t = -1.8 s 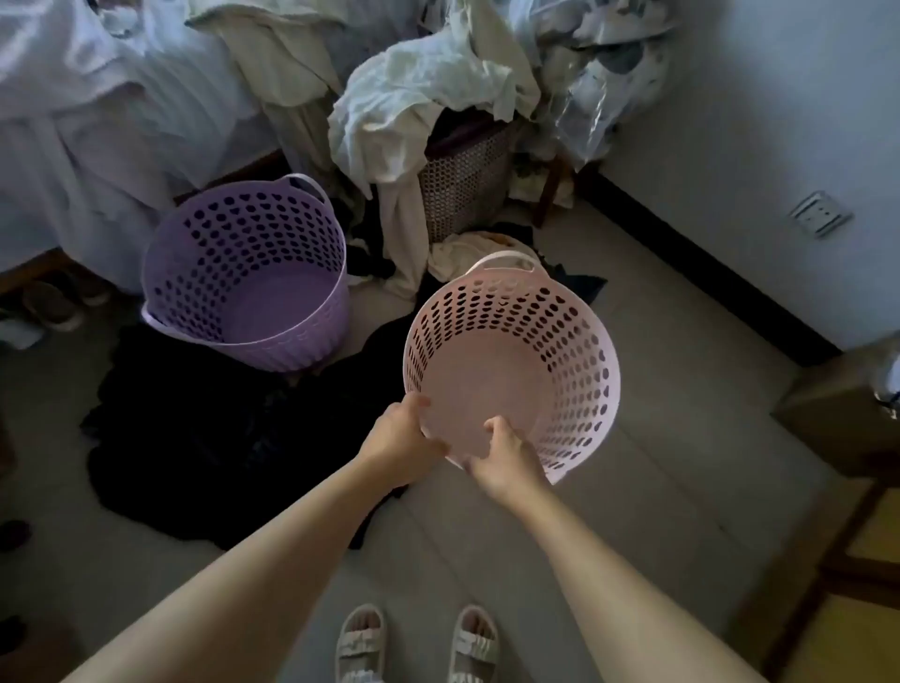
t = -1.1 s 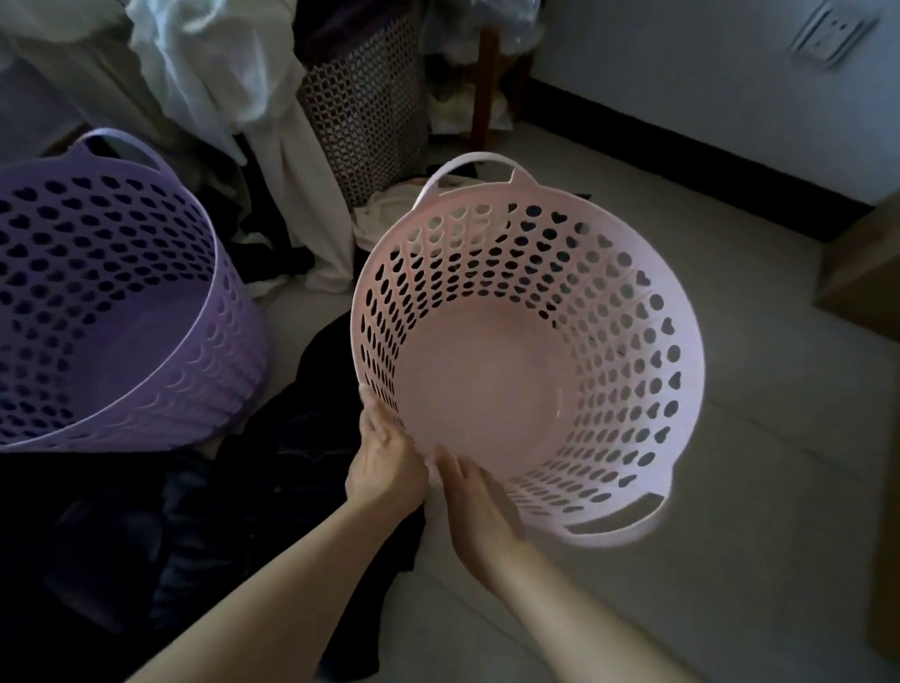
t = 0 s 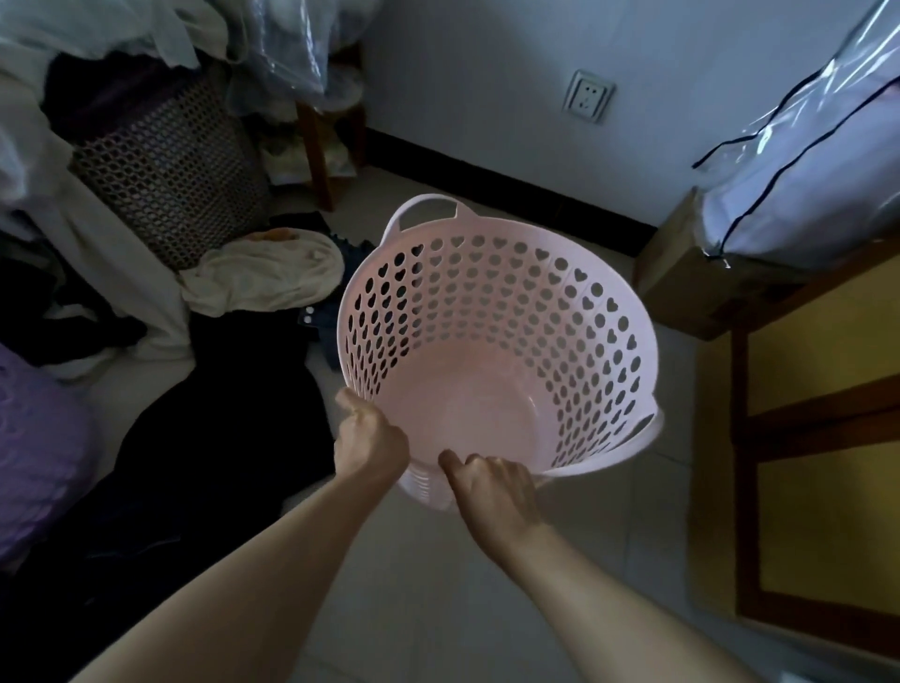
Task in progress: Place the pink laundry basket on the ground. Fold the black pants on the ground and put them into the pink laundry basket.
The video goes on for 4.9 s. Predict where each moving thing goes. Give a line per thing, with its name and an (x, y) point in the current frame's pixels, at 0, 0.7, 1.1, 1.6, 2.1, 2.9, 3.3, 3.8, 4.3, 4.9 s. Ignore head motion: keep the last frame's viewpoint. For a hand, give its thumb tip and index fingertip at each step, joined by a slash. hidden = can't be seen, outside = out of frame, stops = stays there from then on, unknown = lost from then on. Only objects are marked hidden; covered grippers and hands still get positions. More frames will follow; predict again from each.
pink laundry basket: (492, 359) (470, 353) (467, 364) (542, 336) stops
black jeans with tan patch: (162, 500) (162, 500) (162, 500) (162, 500) (162, 500) (162, 500) (173, 528) (104, 575) outside outside
left hand: (377, 426)/(355, 404) (366, 442)/(348, 423) (384, 441)/(356, 425) (231, 490)/(190, 445) (53, 637)/(8, 607) outside/(111, 619) (106, 639)/(101, 613) outside outside unknown
right hand: (462, 467)/(445, 447) (433, 453)/(427, 449) (453, 467)/(438, 451) (338, 531)/(313, 494) (140, 596)/(117, 564) (189, 657)/(135, 611) (187, 596)/(166, 594) (109, 594)/(72, 588) outside unknown

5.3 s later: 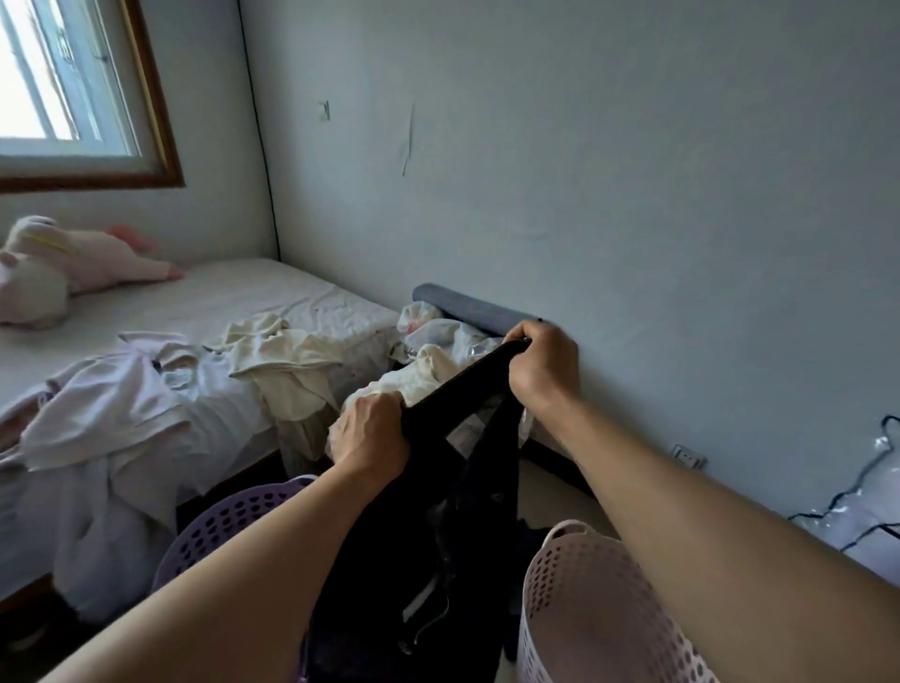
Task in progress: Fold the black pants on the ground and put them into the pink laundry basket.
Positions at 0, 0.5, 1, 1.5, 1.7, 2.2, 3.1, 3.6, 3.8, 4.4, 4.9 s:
black jeans with tan patch: (429, 535) (509, 470) (597, 438) (685, 345) (733, 313) (728, 390) (650, 528) (637, 617) (621, 650) (583, 650) (583, 650)
left hand: (394, 420)/(399, 412) (406, 358)/(416, 353) (618, 237)/(611, 223) (815, 90)/(777, 87) (868, 42)/(817, 34) (775, 203)/(758, 187) (707, 392)/(680, 374) (681, 505)/(661, 483) (658, 557)/(639, 521) (619, 569)/(593, 548) (473, 609)/(450, 588)
right hand: (530, 353)/(502, 345) (671, 307)/(679, 305) (635, 288)/(664, 266) (863, 97)/(851, 77) outside (818, 225)/(845, 220) (721, 413)/(728, 418) (697, 518)/(692, 516) (663, 572)/(671, 554) (618, 570)/(623, 547) (479, 610)/(482, 568)

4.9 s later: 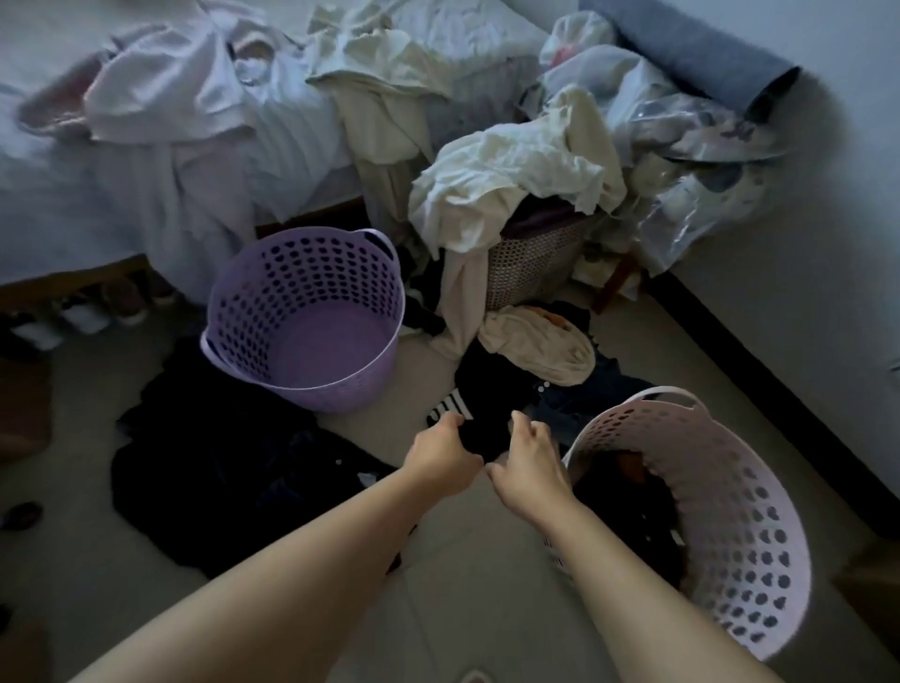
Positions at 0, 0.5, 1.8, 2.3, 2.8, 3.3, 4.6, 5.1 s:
faded blue-black jeans: (316, 479) (316, 479) (348, 504) (348, 509) (350, 472) (372, 417) outside hidden
left hand: (478, 457)/(463, 418) (264, 503)/(263, 461) (302, 484)/(301, 460) (289, 482)/(300, 471) (257, 455)/(275, 447) (243, 360)/(249, 352) unknown
right hand: (486, 460)/(515, 412) (286, 501)/(322, 445) (359, 513)/(355, 468) (348, 494)/(349, 489) (338, 453)/(344, 448) (326, 327)/(333, 307) unknown

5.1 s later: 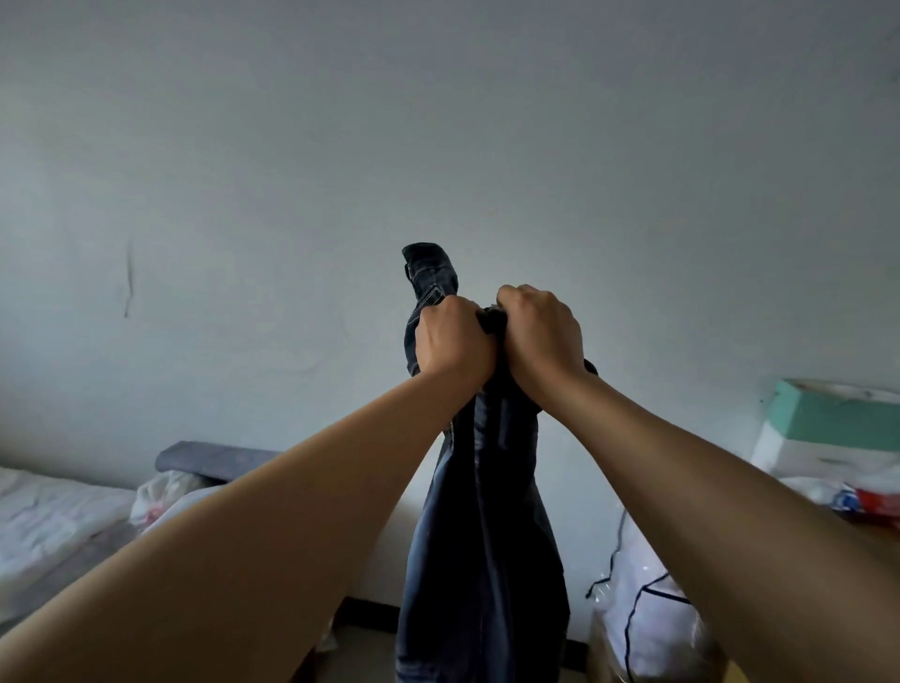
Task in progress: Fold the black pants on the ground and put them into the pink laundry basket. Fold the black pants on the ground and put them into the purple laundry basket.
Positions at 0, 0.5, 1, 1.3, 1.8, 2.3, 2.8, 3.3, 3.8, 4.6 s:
faded blue-black jeans: (481, 500) (466, 556) outside outside outside outside outside outside hidden hidden
left hand: (476, 323)/(483, 339) (478, 398)/(489, 397) (467, 567)/(476, 557) (482, 639)/(493, 624) outside outside outside unknown
right hand: (522, 308)/(520, 322) (511, 382)/(503, 388) (491, 549)/(483, 552) (502, 608)/(497, 606) outside outside outside outside unknown

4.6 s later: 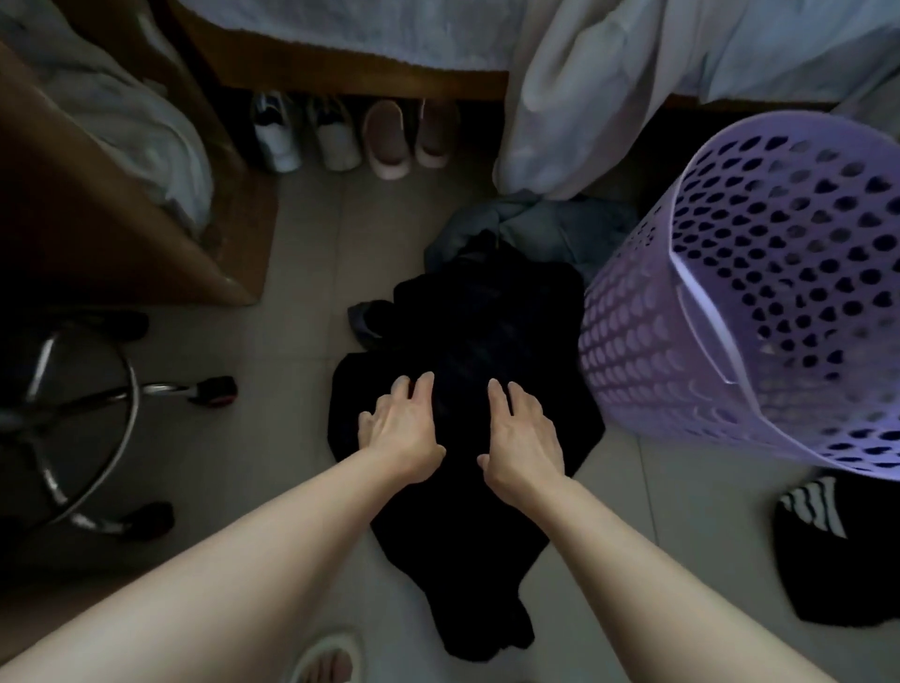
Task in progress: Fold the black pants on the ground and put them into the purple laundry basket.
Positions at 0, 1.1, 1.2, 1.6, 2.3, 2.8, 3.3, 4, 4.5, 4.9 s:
black pants with metal buttons: (457, 486) (449, 464) (452, 474) (476, 480) (531, 504) (562, 453) (724, 375) hidden hidden hidden
left hand: (444, 444)/(429, 366) (405, 436)/(411, 414) (419, 429)/(418, 420) (425, 416)/(442, 366) (562, 393)/(559, 389) (529, 345)/(533, 342) (692, 156)/(656, 165) unknown
right hand: (478, 450)/(493, 371) (460, 427)/(461, 397) (441, 459)/(445, 395) (517, 423)/(516, 427) (533, 405)/(551, 374) (615, 350)/(617, 342) outside unknown

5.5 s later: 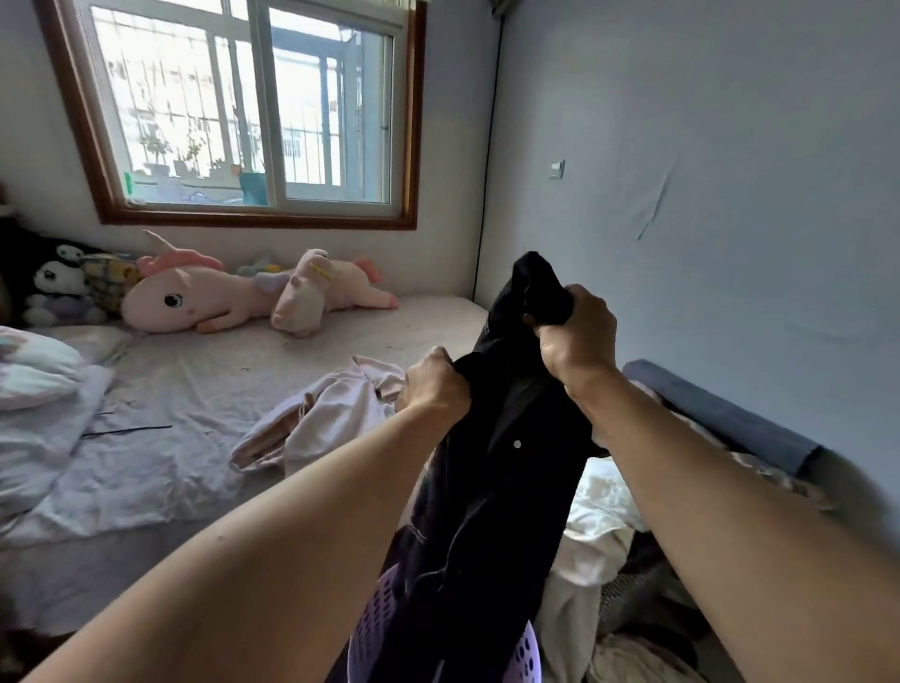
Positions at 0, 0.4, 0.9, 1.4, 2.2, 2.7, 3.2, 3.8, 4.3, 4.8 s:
black pants with metal buttons: (485, 493) (473, 468) (487, 417) (494, 444) (438, 599) (447, 627) (425, 661) stops
left hand: (445, 378)/(451, 372) (442, 313)/(454, 303) (530, 222)/(539, 224) (537, 244)/(543, 245) (470, 436)/(473, 438) (468, 483)/(474, 482) (416, 590)/(420, 565) (431, 672)/(430, 637) outside outside
right hand: (540, 314)/(550, 306) (544, 327)/(553, 321) (535, 322)/(571, 289) (516, 333)/(524, 316) (475, 507)/(472, 498) (492, 541)/(487, 537) (450, 621)/(464, 594) outside/(485, 660) outside outside

